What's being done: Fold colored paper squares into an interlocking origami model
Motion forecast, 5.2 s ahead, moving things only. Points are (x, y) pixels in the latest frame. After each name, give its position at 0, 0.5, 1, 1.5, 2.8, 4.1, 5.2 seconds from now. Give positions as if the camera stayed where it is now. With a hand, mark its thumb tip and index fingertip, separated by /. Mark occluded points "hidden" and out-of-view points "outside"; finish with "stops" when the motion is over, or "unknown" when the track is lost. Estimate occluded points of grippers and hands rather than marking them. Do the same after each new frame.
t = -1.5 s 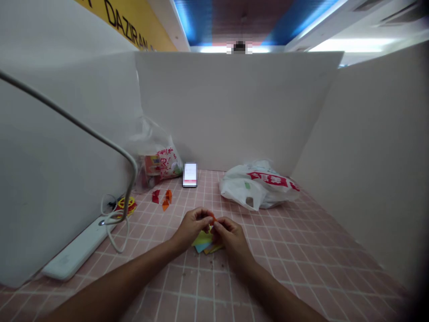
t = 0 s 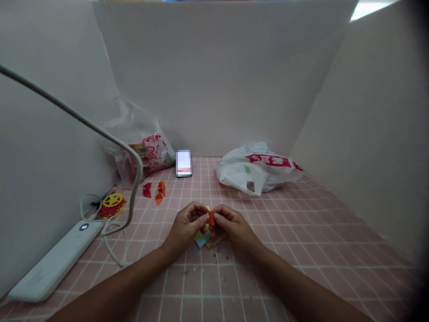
small orange folded paper: (211, 218) (211, 219) (211, 220) (210, 220) (207, 218) (212, 222) (211, 227)
left hand: (212, 215)/(206, 213) (212, 216)/(207, 213) (213, 217)/(208, 218) (212, 216)/(208, 217) (210, 213)/(209, 218) (215, 221)/(209, 219) (214, 224)/(209, 227)
right hand: (212, 213)/(210, 218) (212, 214)/(211, 218) (211, 215)/(211, 220) (211, 217)/(210, 220) (210, 222)/(209, 219) (211, 220)/(214, 225) (210, 223)/(217, 225)

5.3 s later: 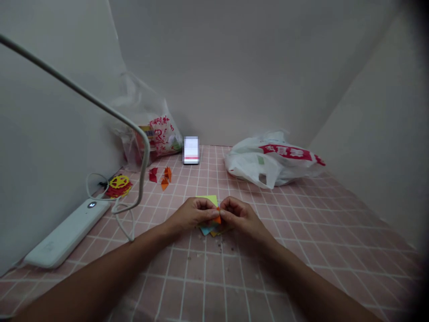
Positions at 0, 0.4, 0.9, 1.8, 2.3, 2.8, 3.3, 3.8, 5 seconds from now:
small orange folded paper: (219, 217) (219, 231) (219, 222) (221, 214) (221, 214) (218, 207) stops
left hand: (221, 213)/(216, 216) (222, 228)/(218, 228) (224, 219)/(217, 222) (221, 208)/(216, 217) (223, 212)/(215, 221) (219, 203)/(214, 217) (219, 206)/(215, 218) (217, 202)/(213, 216) (217, 204)/(211, 217)
right hand: (218, 212)/(223, 215) (215, 215)/(225, 227) (217, 211)/(226, 225) (224, 205)/(228, 223) (222, 206)/(227, 226) (219, 209)/(218, 210) (219, 207)/(218, 210) (217, 209)/(216, 211) (216, 212)/(217, 212)

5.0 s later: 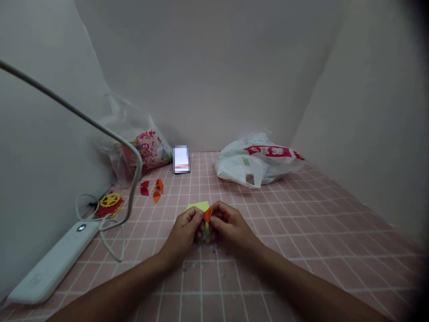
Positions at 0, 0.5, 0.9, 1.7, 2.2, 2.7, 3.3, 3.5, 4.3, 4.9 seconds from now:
small orange folded paper: (208, 214) (209, 215) (207, 216) (208, 219) (208, 221) (209, 220) (207, 221) (207, 221) stops
left hand: (206, 210)/(202, 224) (210, 219)/(207, 220) (207, 219)/(206, 215) (208, 218)/(206, 218) (207, 219)/(206, 218) (208, 219)/(207, 217) (208, 219)/(206, 218) (208, 218)/(207, 217) (210, 219)/(207, 220) (209, 220)/(210, 221)
right hand: (207, 219)/(208, 218) (210, 219)/(213, 225) (207, 220)/(210, 225) (208, 220)/(208, 220) (208, 219)/(209, 219) (211, 219)/(210, 220) (209, 221)/(209, 221) stops

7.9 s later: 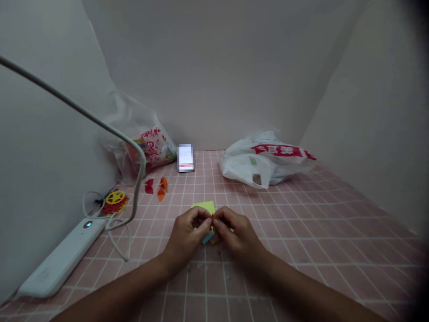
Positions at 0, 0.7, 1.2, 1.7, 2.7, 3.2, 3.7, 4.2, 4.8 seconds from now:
right hand: (214, 222)/(213, 228) (217, 215)/(216, 220) (215, 218)/(216, 228) (211, 224)/(215, 233) (215, 217)/(214, 219) (215, 218)/(214, 218) (215, 217)/(214, 218) (217, 220)/(213, 227) (218, 219)/(214, 226)

